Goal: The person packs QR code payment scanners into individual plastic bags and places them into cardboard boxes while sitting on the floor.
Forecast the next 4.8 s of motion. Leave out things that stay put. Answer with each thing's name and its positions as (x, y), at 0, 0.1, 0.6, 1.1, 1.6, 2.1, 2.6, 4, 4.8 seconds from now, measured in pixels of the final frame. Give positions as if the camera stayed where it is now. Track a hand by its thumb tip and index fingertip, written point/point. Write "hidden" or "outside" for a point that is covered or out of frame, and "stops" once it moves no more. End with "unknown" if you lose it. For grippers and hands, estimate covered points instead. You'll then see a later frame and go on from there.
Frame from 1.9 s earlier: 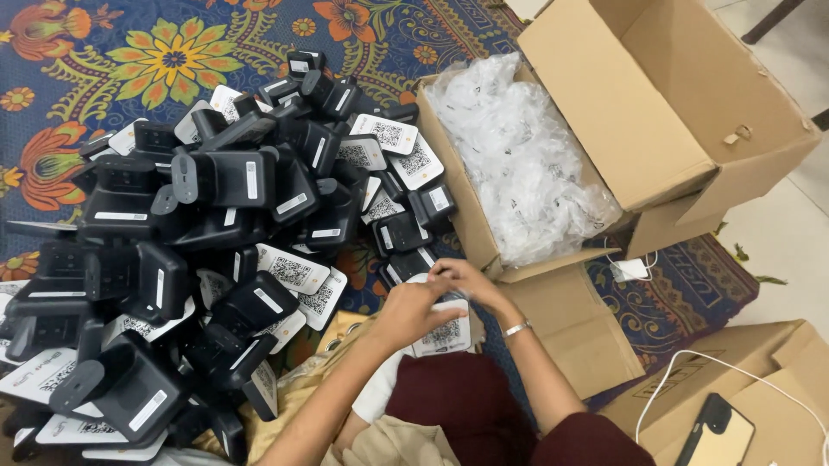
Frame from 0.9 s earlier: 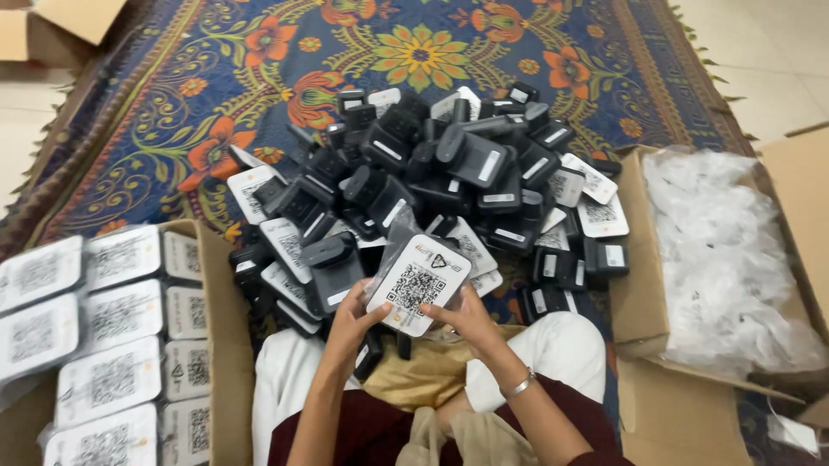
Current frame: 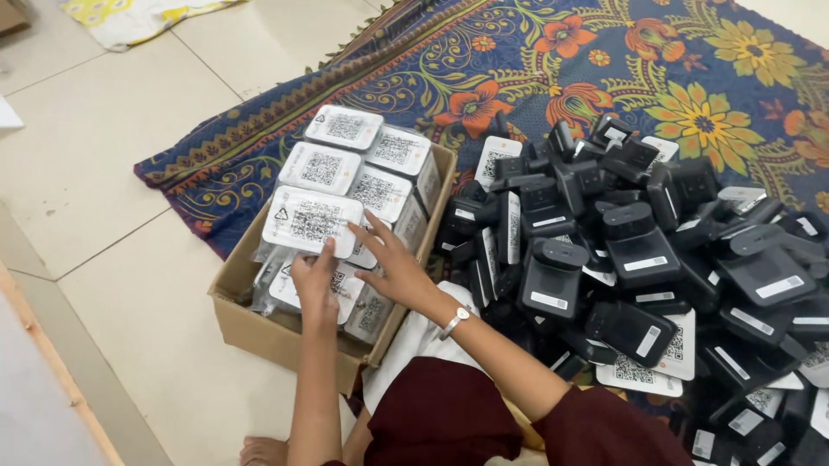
bagged QR payment scanner: (311, 221) (300, 215) (290, 215) (292, 210) (292, 210) (292, 210) (292, 210) (292, 210) hidden
clear plastic bag: hidden hidden hidden hidden hidden hidden (820, 399) (663, 378) (699, 350)
left hand: (331, 240)/(323, 234) (316, 233)/(308, 227) (306, 227)/(287, 247) (463, 241)/(461, 232) (734, 366)/(754, 359) (770, 444)/(787, 431) (756, 377)/(741, 365) (654, 330)/(651, 312) (660, 345)/(681, 316)
right hand: (355, 278)/(348, 224) (345, 274)/(333, 222) (344, 276)/(328, 234) (465, 280)/(473, 245) (666, 336)/(691, 318) outside outside (726, 390)/(709, 393) (720, 392)/(705, 379)

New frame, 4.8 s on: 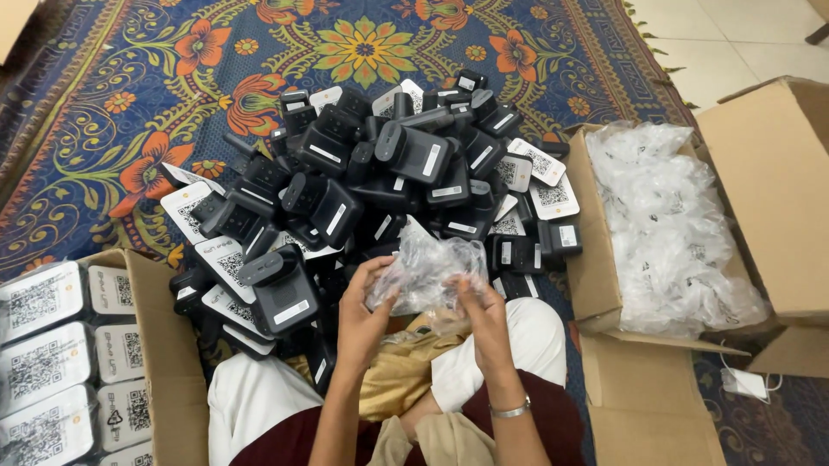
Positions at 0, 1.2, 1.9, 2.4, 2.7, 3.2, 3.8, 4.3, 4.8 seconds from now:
clear plastic bag: (427, 272) (417, 296) (450, 278) (415, 293) (410, 290) (431, 266) (415, 283) (331, 290) (340, 285)
left hand: (397, 293)/(393, 260) (340, 253)/(338, 243) (361, 266)/(354, 252) (337, 251)/(347, 262) (332, 245)/(344, 259) (359, 231)/(324, 222) (407, 260)/(396, 256) (296, 269)/(300, 258) (302, 267)/(304, 248)
right hand: (462, 288)/(453, 283) (471, 293)/(454, 260) (505, 279)/(497, 246) (488, 290)/(475, 262) (485, 285)/(479, 249) (518, 287)/(501, 242) (500, 286)/(464, 268) (365, 325)/(390, 316) (385, 327)/(397, 326)

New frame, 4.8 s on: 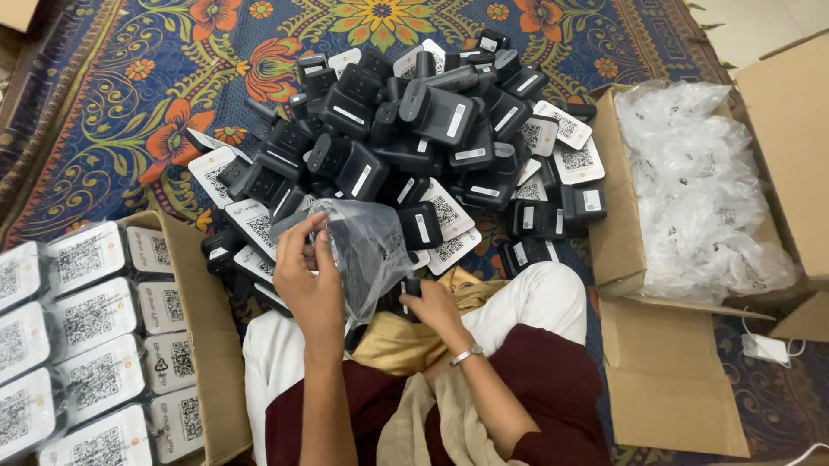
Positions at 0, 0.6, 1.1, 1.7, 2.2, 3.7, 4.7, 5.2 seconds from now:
clear plastic bag: (360, 252) (419, 258) (467, 307) (446, 277) (452, 266) (482, 252) (581, 280) (585, 270)
black QR payment scanner: (404, 295) (528, 220) (460, 230) (485, 221) (523, 257) (461, 259) (571, 316) (572, 313)
left hand: (322, 234)/(323, 215) (401, 217)/(406, 214) (395, 218)/(427, 216) (420, 203)/(443, 201) (447, 219)/(457, 198) (515, 253)/(529, 222) (518, 257)/(541, 255) (543, 231)/(529, 223)
right hand: (401, 298)/(413, 298) (535, 239)/(544, 245) (488, 266)/(473, 260) (513, 247)/(538, 204) (582, 241)/(569, 210) (502, 259)/(523, 241) (626, 288)/(623, 282) (620, 275)/(623, 246)

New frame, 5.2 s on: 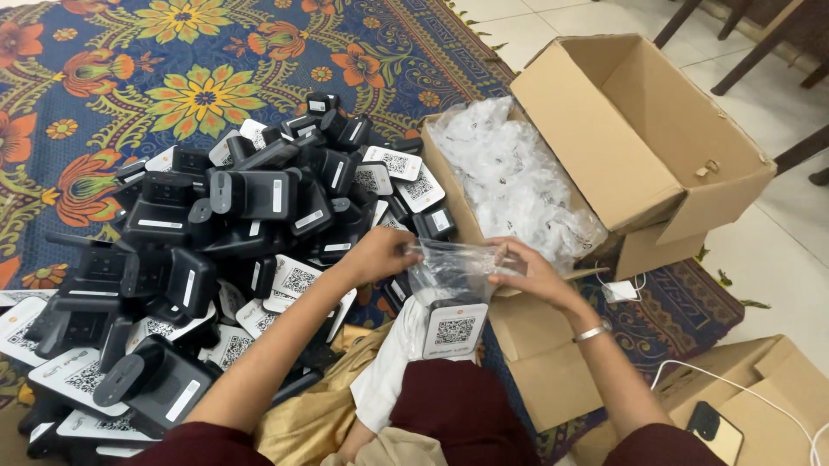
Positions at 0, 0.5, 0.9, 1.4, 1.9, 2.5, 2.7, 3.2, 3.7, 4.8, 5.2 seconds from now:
clear plastic bag: (455, 287) (453, 309) (455, 317) (425, 302) (282, 301) outside outside outside outside hidden hidden
black QR payment scanner: (455, 329) (452, 327) (455, 327) (422, 297) (289, 303) outside outside outside outside hidden hidden
left hand: (419, 259)/(406, 256) (447, 286)/(456, 268) (461, 271)/(453, 263) (397, 274)/(398, 277) (283, 343)/(279, 319) outside outside outside outside (441, 265)/(437, 254) (415, 255)/(401, 241)
right hand: (489, 280)/(485, 254) (453, 275)/(455, 266) (449, 278)/(441, 273) (476, 268)/(471, 264) (308, 330)/(311, 290) outside/(33, 459) outside outside outside (464, 244)/(473, 213) (472, 241)/(480, 219)

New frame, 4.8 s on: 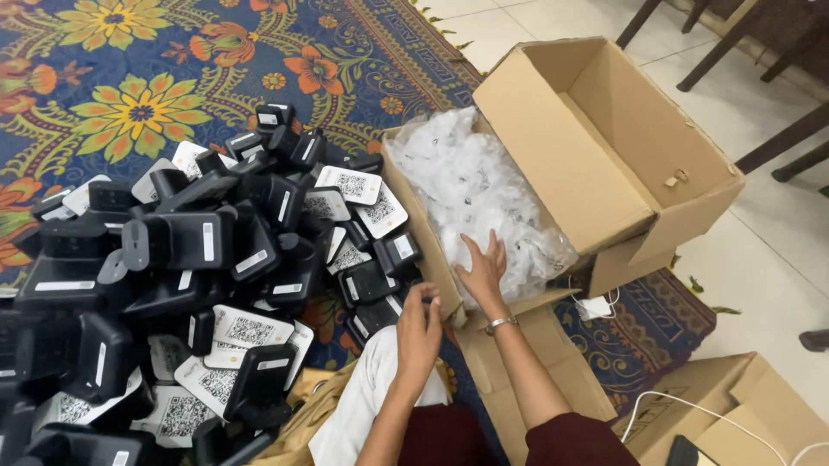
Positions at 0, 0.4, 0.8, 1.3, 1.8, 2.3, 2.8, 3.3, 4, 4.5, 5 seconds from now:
clear plastic bag: hidden (467, 270) (405, 273) (410, 296) (404, 295) (393, 273) (385, 298) (406, 335) (393, 280) (416, 290) (352, 311)
left hand: (436, 300)/(432, 287) (409, 291)/(392, 274) (386, 277)/(373, 259) (339, 280)/(346, 288) (363, 287)/(363, 254) (368, 302)/(359, 261) (319, 308)/(321, 263) (334, 307)/(361, 276) (372, 295)/(341, 257) (361, 310)/(378, 276) (307, 307)/(308, 294)
right hand: (456, 266)/(464, 233) (469, 272)/(476, 248) (462, 293)/(454, 272) (472, 288)/(481, 270) (467, 287)/(475, 270) (461, 288)/(474, 269) (486, 278)/(467, 275) (475, 292)/(463, 288) (441, 294)/(409, 294) (454, 290)/(440, 293) (431, 286)/(421, 282)

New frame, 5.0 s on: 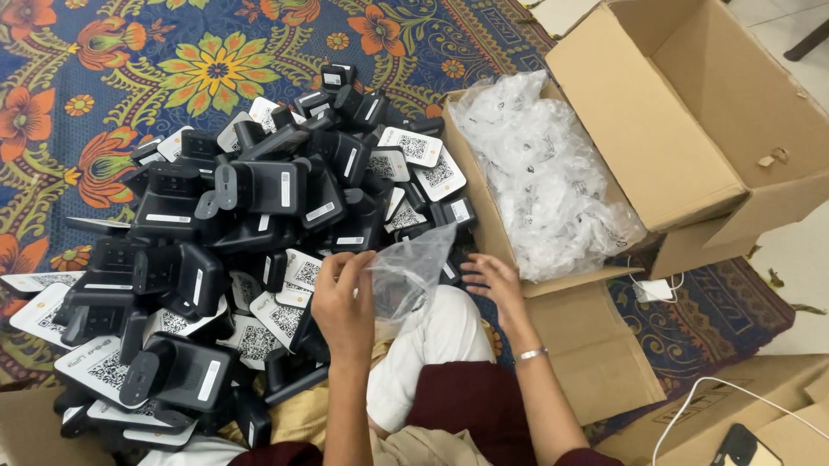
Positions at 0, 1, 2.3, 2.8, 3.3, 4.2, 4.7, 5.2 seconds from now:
clear plastic bag: (408, 274) (359, 282) (403, 311) (420, 279) (436, 275) (422, 240) (439, 282) (456, 314)
black QR payment scanner: hidden (416, 237) (449, 333) (489, 315) (526, 298) (480, 284) (430, 290) (454, 328)
left hand: (366, 266)/(368, 253) (322, 268)/(319, 260) (392, 284)/(385, 283) (403, 234)/(400, 230) (433, 228)/(418, 228) (444, 262)/(434, 259) (509, 278)/(496, 277) (448, 276)/(456, 269)
right hand: (480, 260)/(471, 256) (407, 243)/(423, 222) (478, 370)/(446, 299) (501, 337)/(506, 322) (582, 288)/(558, 274) (521, 292)/(509, 285) (472, 294)/(483, 282) (453, 298)/(449, 284)

